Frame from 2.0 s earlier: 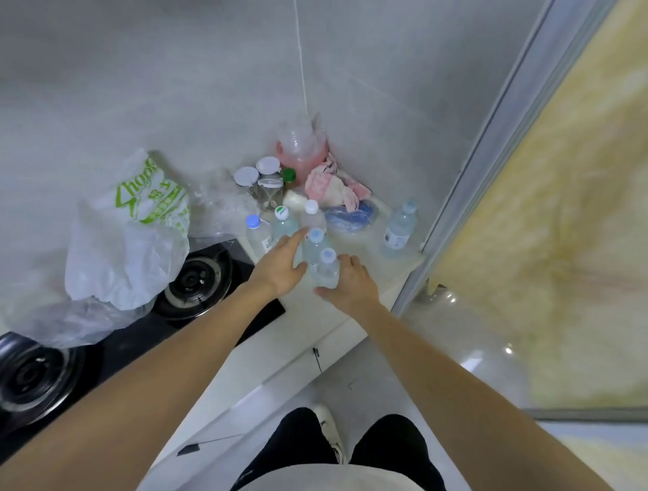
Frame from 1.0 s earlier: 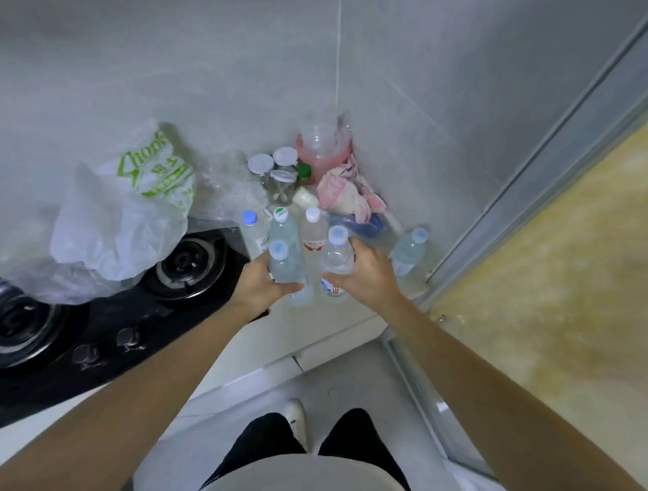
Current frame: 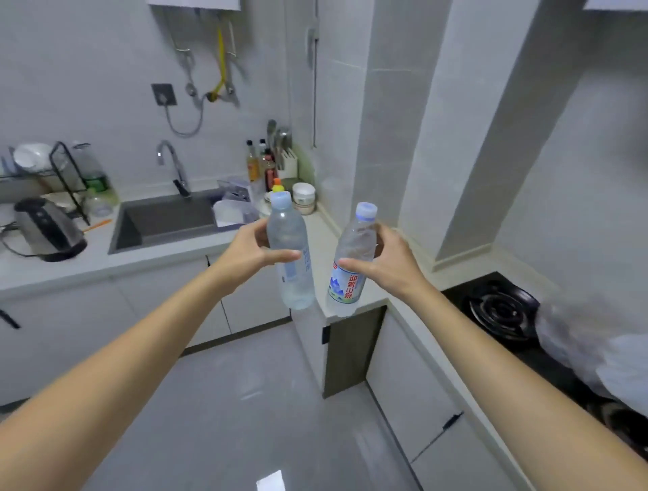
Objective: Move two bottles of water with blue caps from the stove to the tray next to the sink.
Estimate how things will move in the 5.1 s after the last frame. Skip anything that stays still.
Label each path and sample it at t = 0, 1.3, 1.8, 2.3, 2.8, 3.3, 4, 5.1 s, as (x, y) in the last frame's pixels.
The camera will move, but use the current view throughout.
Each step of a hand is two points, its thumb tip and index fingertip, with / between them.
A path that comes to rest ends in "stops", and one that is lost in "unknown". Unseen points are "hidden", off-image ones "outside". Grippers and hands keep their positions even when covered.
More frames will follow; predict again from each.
pale blue water bottle with light blue cap: (291, 253) outside outside outside outside outside outside outside
blue-capped water bottle with red and blue label: (351, 261) outside outside outside outside outside stops
left hand: (300, 255)/(297, 226) outside outside outside outside outside outside outside
right hand: (341, 262)/(355, 237) outside outside outside outside outside outside outside

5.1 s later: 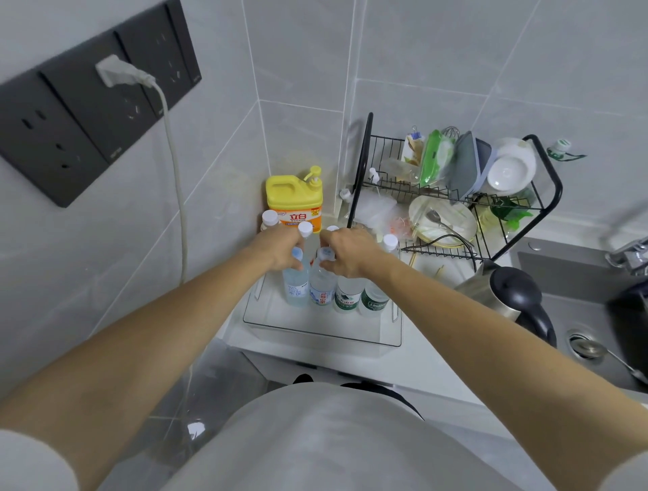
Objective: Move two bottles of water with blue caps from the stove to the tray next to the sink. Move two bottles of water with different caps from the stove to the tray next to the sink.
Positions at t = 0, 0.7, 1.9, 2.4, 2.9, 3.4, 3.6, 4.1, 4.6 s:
left hand: (302, 269)/(297, 256) (293, 268)/(293, 256) outside unknown
right hand: (323, 259)/(327, 243) (323, 262)/(330, 246) outside unknown

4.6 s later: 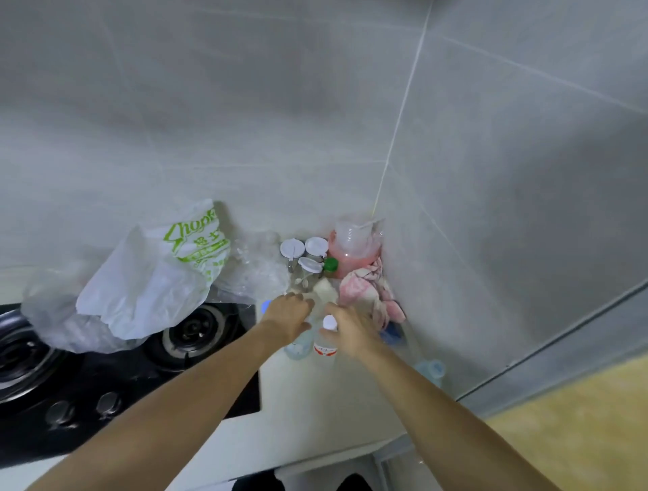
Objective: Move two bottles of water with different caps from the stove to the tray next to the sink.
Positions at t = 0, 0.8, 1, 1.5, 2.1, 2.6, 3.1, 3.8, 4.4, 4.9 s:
water bottle with white and green cap: (299, 340) outside outside hidden hidden hidden hidden hidden hidden hidden
white-capped water bottle with red label: (326, 341) (184, 447) outside hidden hidden hidden hidden hidden hidden hidden
left hand: (308, 322)/(303, 309) (14, 466)/outside unknown
right hand: (320, 331)/(329, 322) (143, 430)/(163, 409) outside unknown

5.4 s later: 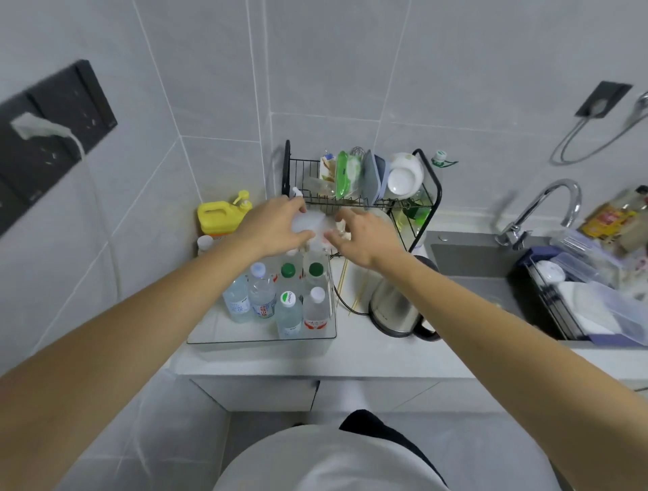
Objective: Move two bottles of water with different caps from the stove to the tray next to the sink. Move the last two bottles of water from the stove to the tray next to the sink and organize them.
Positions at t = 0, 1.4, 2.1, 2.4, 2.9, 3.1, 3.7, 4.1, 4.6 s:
left hand: (314, 235)/(303, 213) outside unknown

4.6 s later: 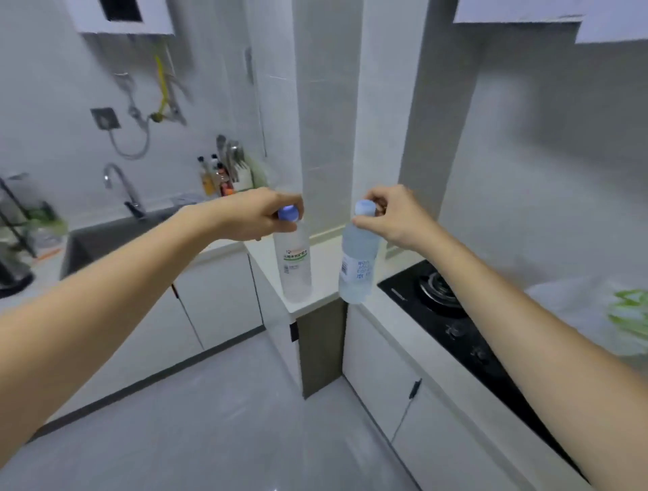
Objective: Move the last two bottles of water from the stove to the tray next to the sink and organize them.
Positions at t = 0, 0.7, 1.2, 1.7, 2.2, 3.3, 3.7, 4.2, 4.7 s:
clear water bottle with dark blue cap and white label: (294, 256) outside outside outside outside outside stops
pale blue water bottle with light blue cap: (358, 254) (27, 241) outside outside outside outside outside stops
left hand: (291, 226)/(293, 222) outside outside outside outside outside outside outside outside
right hand: (355, 219)/(363, 216) outside/(1, 208) outside outside outside outside outside outside outside

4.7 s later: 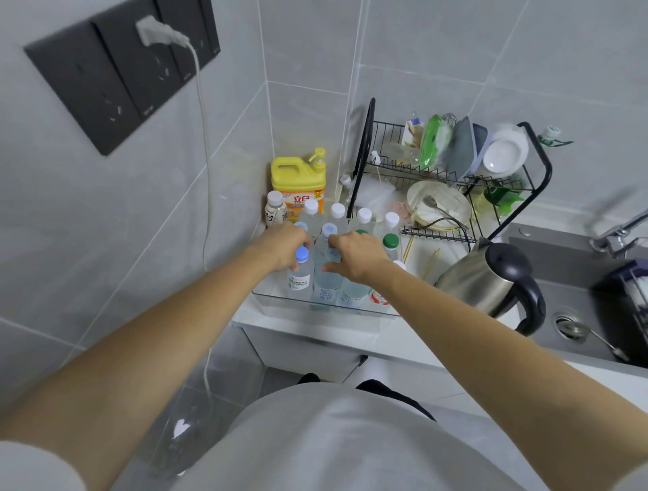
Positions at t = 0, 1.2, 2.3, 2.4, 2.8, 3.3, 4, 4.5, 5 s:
left hand: (294, 270)/(305, 253) (337, 281)/(343, 255) (326, 266)/(334, 257) (326, 266)/(334, 257) (328, 280)/(337, 262) (326, 280)/(330, 266) (351, 240)/(344, 233) (344, 236)/(345, 223) (330, 239)/(337, 229)
right hand: (322, 265)/(336, 245) (356, 272)/(365, 256) (363, 272)/(360, 257) (362, 272)/(361, 257) (380, 265)/(382, 251) (394, 281)/(393, 262) (398, 252)/(402, 246) (379, 238)/(372, 219) (366, 236)/(354, 226)

